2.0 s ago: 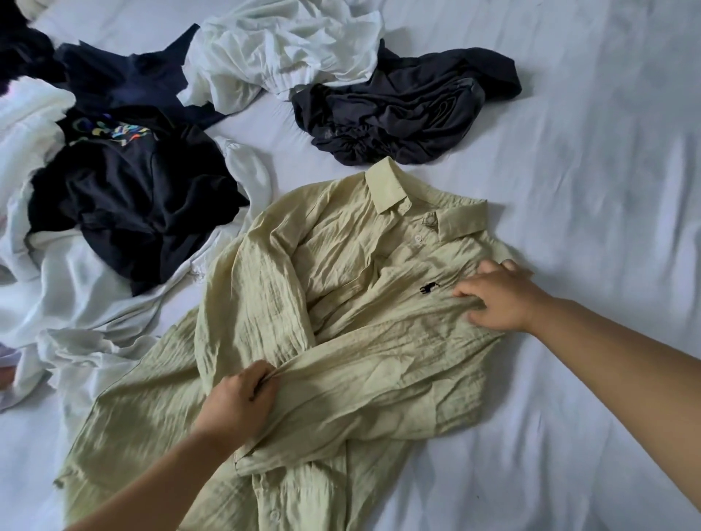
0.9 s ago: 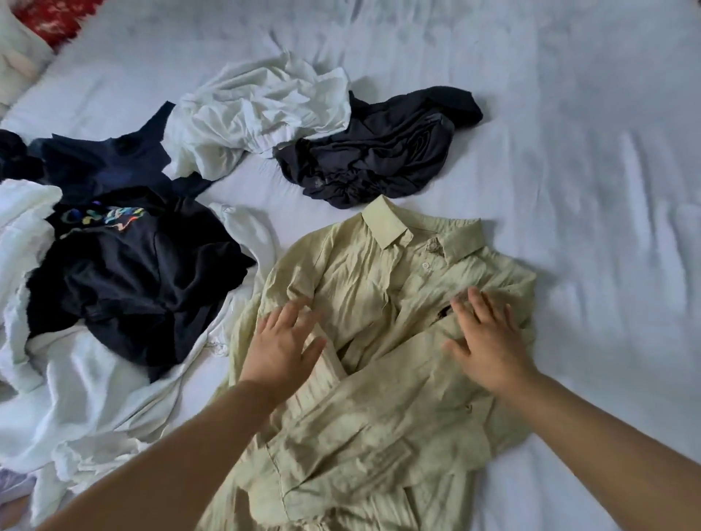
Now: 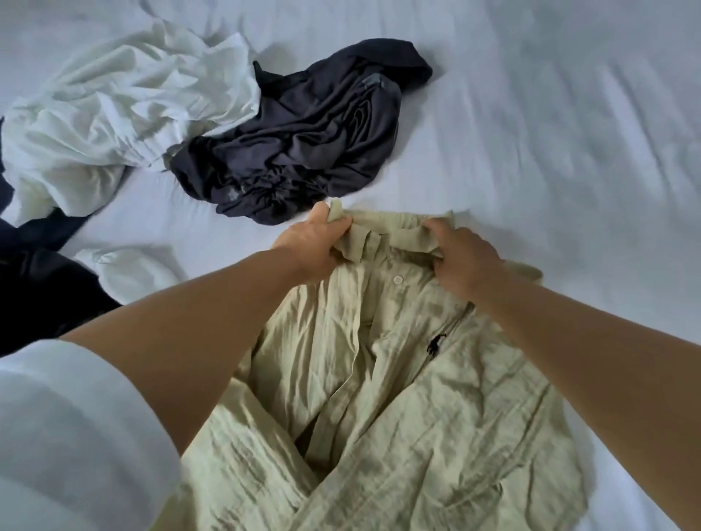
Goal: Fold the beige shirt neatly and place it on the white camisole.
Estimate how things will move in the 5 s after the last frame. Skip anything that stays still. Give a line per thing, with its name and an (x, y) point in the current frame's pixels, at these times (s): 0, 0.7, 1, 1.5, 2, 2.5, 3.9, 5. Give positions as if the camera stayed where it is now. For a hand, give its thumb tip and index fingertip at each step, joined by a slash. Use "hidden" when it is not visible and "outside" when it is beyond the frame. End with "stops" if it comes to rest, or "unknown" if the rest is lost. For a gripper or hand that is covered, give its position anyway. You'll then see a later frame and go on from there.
beige button-up shirt: (383, 394) outside outside outside outside outside outside outside
left hand: (342, 251)/(350, 214) outside/(131, 456) outside outside outside outside outside outside
right hand: (435, 257)/(423, 222) outside/(399, 522) outside outside outside outside outside outside

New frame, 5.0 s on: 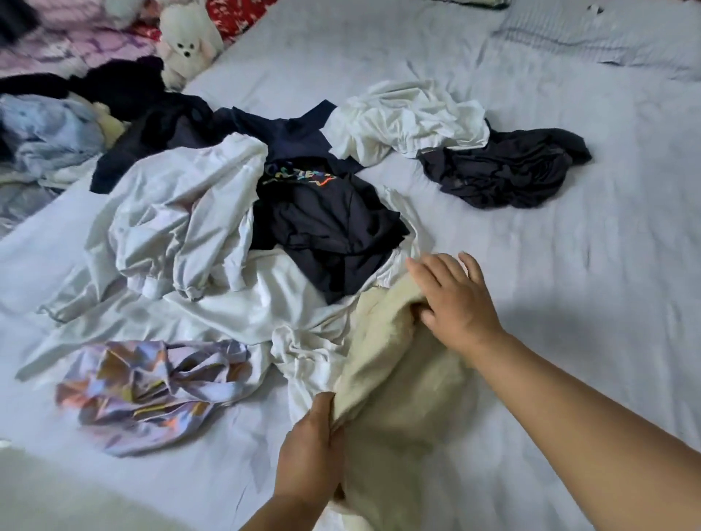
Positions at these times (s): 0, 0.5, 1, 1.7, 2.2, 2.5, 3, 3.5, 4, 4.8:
beige button-up shirt: (400, 389) (378, 363) (388, 368) (436, 384) (446, 393) (451, 397) (443, 383) (429, 390) (436, 399) (428, 391)
left hand: (335, 422)/(338, 392) (410, 460)/(392, 376) (406, 423)/(377, 345) (427, 385)/(415, 345) (412, 344)/(403, 332) (449, 305)/(438, 309) (444, 287)/(427, 283) (406, 314)/(398, 312) (387, 368)/(377, 387) (448, 454)/(410, 384)
right hand: (431, 316)/(414, 265) (376, 369)/(386, 327) (388, 334)/(420, 279) (461, 350)/(481, 344) (511, 350)/(512, 367) (520, 364)/(517, 382) (522, 363)/(520, 379) (517, 379)/(521, 392) (506, 376)/(507, 391) (440, 358)/(479, 320)

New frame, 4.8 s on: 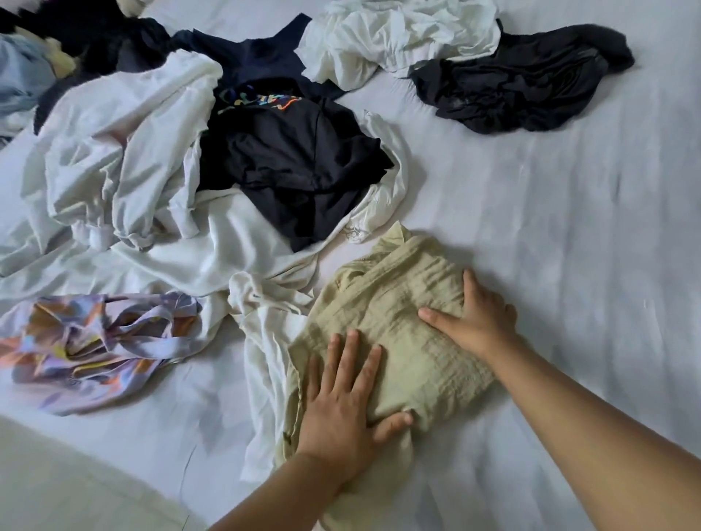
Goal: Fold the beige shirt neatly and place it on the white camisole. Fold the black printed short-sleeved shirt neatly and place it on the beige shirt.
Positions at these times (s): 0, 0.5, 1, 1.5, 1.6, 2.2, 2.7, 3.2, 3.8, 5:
beige button-up shirt: (389, 345) outside outside hidden hidden hidden hidden hidden hidden hidden
black T-shirt with mountain print: (520, 80) (520, 80) (520, 80) (520, 80) (520, 80) (520, 80) (520, 80) (520, 80) (520, 80) (515, 94)
left hand: (412, 417)/(375, 337) (466, 391)/(447, 343) (471, 444)/(471, 370) outside outside outside outside outside (478, 212)/(477, 209) (503, 131)/(498, 133)
right hand: (419, 308)/(470, 265) (541, 357)/(563, 297) (649, 458)/(680, 393) outside unknown

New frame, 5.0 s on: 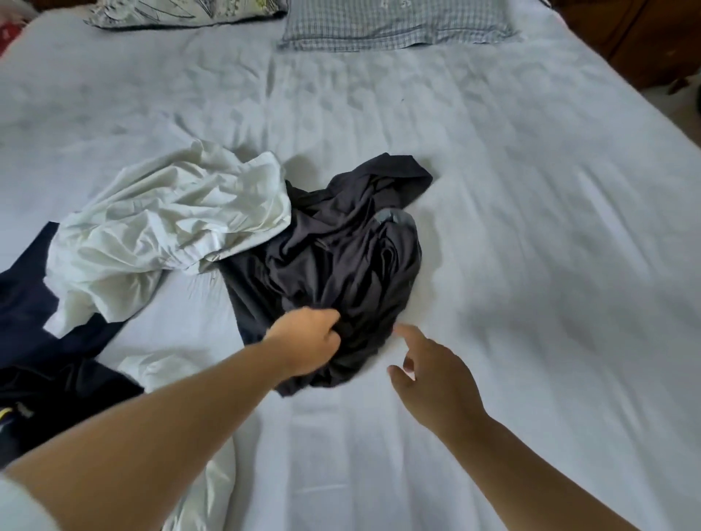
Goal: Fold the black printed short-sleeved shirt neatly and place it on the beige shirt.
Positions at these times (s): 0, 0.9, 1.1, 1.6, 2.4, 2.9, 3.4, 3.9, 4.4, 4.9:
black T-shirt with mountain print: (329, 268) outside hidden hidden hidden hidden hidden hidden hidden hidden
left hand: (331, 326)/(325, 331) outside unknown
right hand: (389, 355)/(391, 309) outside unknown

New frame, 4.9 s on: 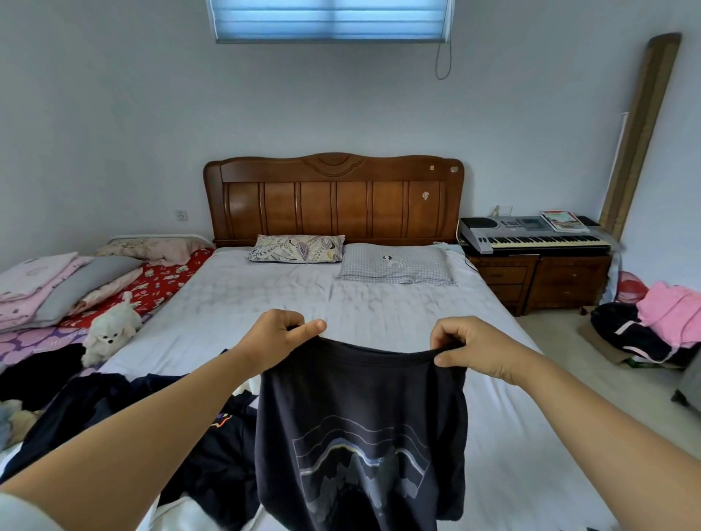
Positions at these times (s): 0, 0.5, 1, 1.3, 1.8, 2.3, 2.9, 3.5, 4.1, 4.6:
black T-shirt with mountain print: (359, 438) (362, 436) (361, 436) (356, 439) (359, 430) (371, 388) (415, 349) (420, 327) (418, 245) (411, 360)
left hand: (324, 323)/(285, 336) (324, 309)/(290, 325) (320, 311)/(284, 327) (316, 313)/(279, 329) (299, 351)/(284, 342) (274, 254)/(289, 248) (339, 245)/(327, 245) (358, 268)/(341, 277) (355, 174)/(354, 172) (332, 366)/(338, 361)
right hand: (434, 361)/(430, 355) (448, 358)/(422, 349) (444, 358)/(412, 351) (441, 373)/(402, 373) (439, 346)/(457, 351) (476, 286)/(459, 278) (532, 251)/(533, 255) (470, 286)/(486, 299) (481, 169)/(493, 172) (484, 394)/(489, 390)

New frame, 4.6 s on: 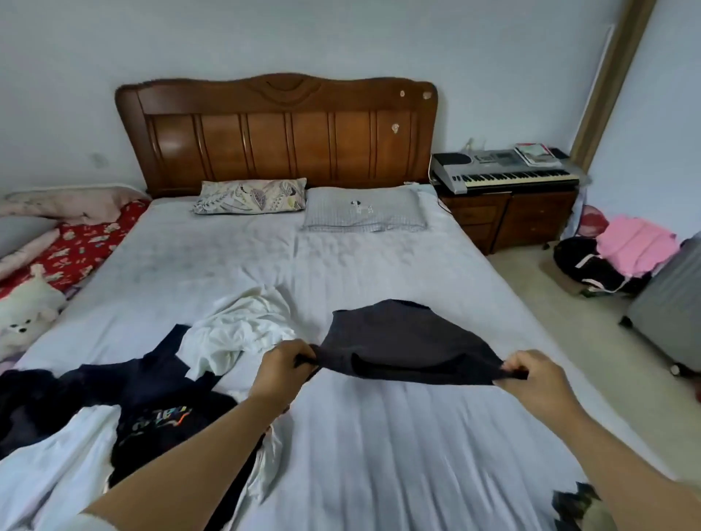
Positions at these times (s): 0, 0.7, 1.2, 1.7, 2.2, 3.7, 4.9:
black T-shirt with mountain print: (405, 345) outside outside outside (390, 514) outside outside
left hand: (308, 366)/(316, 363) outside outside (293, 524)/(289, 497) (295, 527)/(277, 528) outside outside
right hand: (497, 385)/(506, 383) outside outside outside outside/(275, 511) outside outside

